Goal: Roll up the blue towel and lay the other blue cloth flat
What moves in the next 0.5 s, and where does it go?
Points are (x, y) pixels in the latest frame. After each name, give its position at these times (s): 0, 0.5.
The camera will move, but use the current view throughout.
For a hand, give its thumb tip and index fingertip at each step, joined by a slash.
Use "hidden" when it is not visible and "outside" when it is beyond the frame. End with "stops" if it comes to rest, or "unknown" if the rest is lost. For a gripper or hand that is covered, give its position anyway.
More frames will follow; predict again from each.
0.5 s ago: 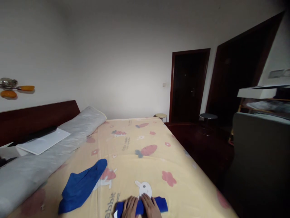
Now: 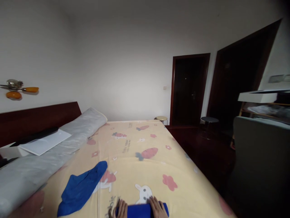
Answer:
right hand: (155, 214)/(147, 199) (150, 217)/(143, 201)

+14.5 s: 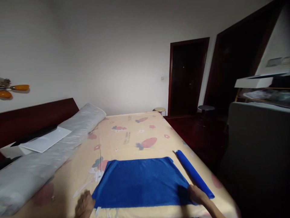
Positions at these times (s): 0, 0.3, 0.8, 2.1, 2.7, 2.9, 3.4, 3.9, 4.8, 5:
teal-blue cloth: (141, 182) (142, 183) (141, 183) (141, 183) (143, 179) (141, 177) stops

